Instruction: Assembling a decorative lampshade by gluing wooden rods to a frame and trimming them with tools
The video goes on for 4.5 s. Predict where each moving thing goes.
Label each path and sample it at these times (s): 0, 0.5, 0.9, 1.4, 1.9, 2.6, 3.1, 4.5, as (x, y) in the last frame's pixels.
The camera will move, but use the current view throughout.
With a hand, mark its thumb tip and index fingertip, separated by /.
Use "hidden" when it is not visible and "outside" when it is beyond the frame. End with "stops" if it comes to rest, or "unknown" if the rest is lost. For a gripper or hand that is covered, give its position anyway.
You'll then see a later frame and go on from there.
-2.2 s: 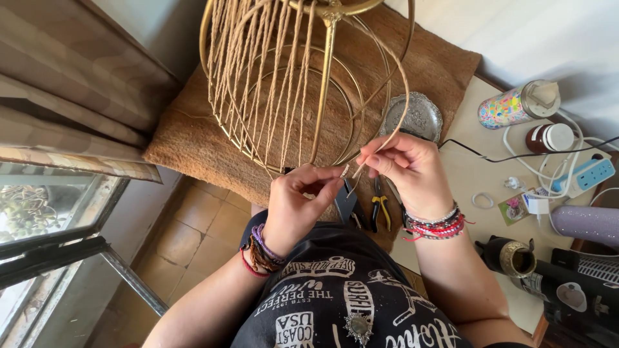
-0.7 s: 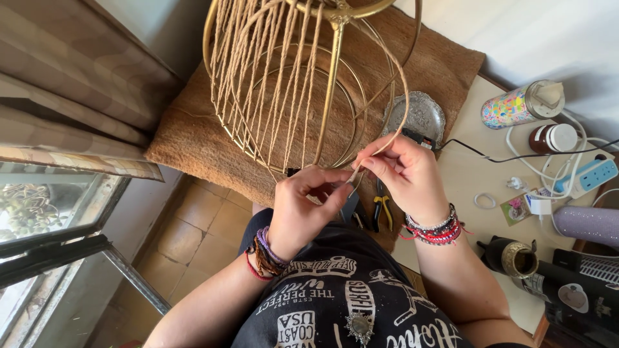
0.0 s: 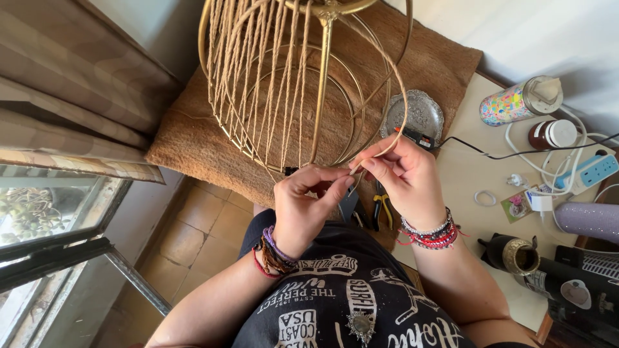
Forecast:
tan jute cord: (402, 85) (401, 86) (399, 87) (385, 102) (390, 97) (392, 92) (391, 93) (396, 92)
yellow and black pliers: (381, 200) (381, 200) (381, 200) (381, 200) (387, 196) (401, 181) (392, 179) (395, 181)
left hand: (353, 178)/(350, 171) (353, 178)/(352, 171) (355, 178)/(354, 171) (353, 179)/(354, 174) (353, 179)/(351, 174) (356, 178)/(354, 174) (352, 177)/(351, 175) (340, 196)/(334, 199)
right hand: (363, 158)/(361, 155) (363, 160)/(363, 156) (363, 157)/(362, 155) (380, 193)/(386, 188) (383, 210)/(391, 209) (404, 196)/(391, 169) (398, 186)/(389, 166) (392, 180)/(383, 171)

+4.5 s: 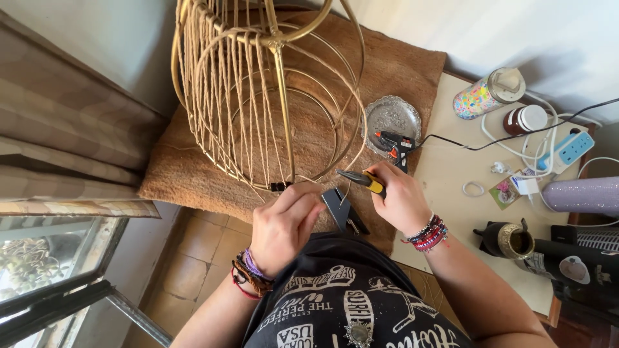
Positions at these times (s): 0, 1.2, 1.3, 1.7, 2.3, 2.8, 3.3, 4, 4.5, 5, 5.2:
yellow and black pliers: (371, 183) (354, 181) (358, 184) (357, 185) (370, 186) (367, 193) stops
gray staple gun: (339, 208) (339, 208) (339, 208) (339, 208) (339, 208) (340, 210) (360, 204) (362, 189) (361, 188) (358, 188) (365, 187)
left hand: (323, 203)/(319, 207) (330, 182)/(330, 178) (329, 182)/(329, 181) (327, 179)/(328, 177) (332, 178)/(333, 176) (332, 179)/(335, 175) (328, 178)/(331, 173) (333, 183)/(332, 178) stops
right hand: (376, 183)/(366, 176) (363, 187)/(356, 169) (370, 181)/(360, 173) (363, 193)/(358, 177) (367, 199)/(363, 181) (344, 224)/(361, 214) (366, 234)/(362, 218) (354, 200)/(359, 179) (356, 198)/(360, 181) (350, 200)/(357, 180) (357, 201)/(362, 176)

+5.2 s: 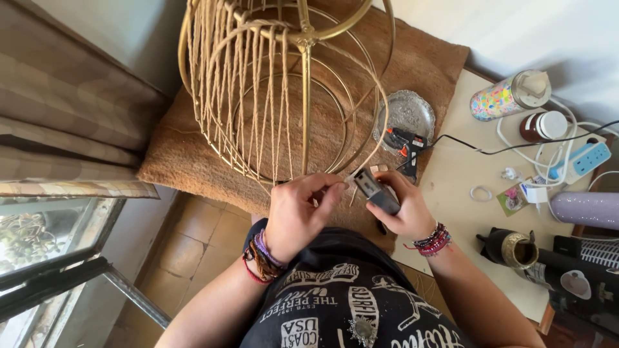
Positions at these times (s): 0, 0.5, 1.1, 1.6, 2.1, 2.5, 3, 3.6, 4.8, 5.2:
tan jute cord: (383, 93) (388, 98) (376, 111) (382, 106) (385, 102) (386, 103) (378, 109) (357, 102) (335, 113) (348, 111)
yellow and black pliers: (381, 227) (381, 227) (397, 197) (420, 191) (399, 187) (394, 188) (384, 189) (379, 195) (393, 206) (393, 206)
gray staple gun: (376, 191) (357, 207) (366, 200) stops
left hand: (340, 187)/(344, 186) (341, 184)/(346, 185) (350, 189)/(353, 179) (356, 188)/(355, 181) (354, 186)/(357, 181) (354, 185)/(352, 178) (351, 180)/(347, 175) (393, 202)/(381, 202) (403, 167)/(402, 185) (402, 165)/(404, 181)
right hand: (366, 204)/(373, 178) (356, 222)/(366, 205) (375, 230)/(386, 205) (407, 207)/(410, 197) (387, 199)/(371, 170) (381, 186)/(372, 177) (369, 203)/(367, 174) (376, 199)/(385, 195) (403, 154)/(419, 149) (412, 161)/(433, 149)

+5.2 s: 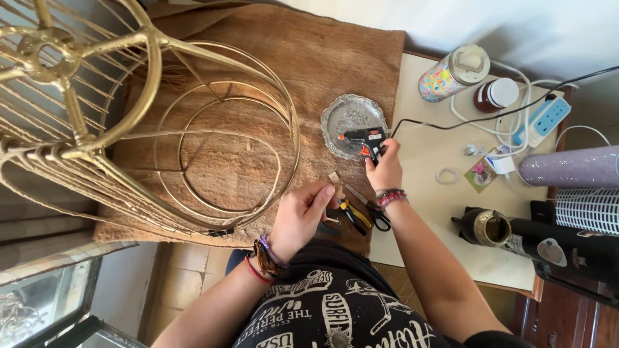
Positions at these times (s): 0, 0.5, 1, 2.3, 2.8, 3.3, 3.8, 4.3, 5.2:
tan jute cord: (263, 142) (263, 137) (255, 138) (259, 143) (262, 135) (55, 182) (50, 185) (49, 184) (43, 185)
black and orange glue gun: (368, 137) (363, 161) (346, 156) (358, 166) (355, 168) (387, 164) (396, 211) (383, 215) (382, 214)
left hand: (330, 185)/(338, 200) (368, 190)/(380, 190) (354, 178)/(358, 179) (363, 195)/(371, 193) (361, 193)/(368, 191) (331, 208)/(336, 219) (308, 227)/(309, 239) stops
right hand: (368, 160)/(386, 144) (361, 194)/(382, 175) (412, 194)/(451, 172) (376, 161)/(380, 171) (379, 168)/(374, 172) (390, 177)/(385, 173) (381, 221)/(414, 193) (382, 226)/(405, 191) (386, 227)/(403, 191)

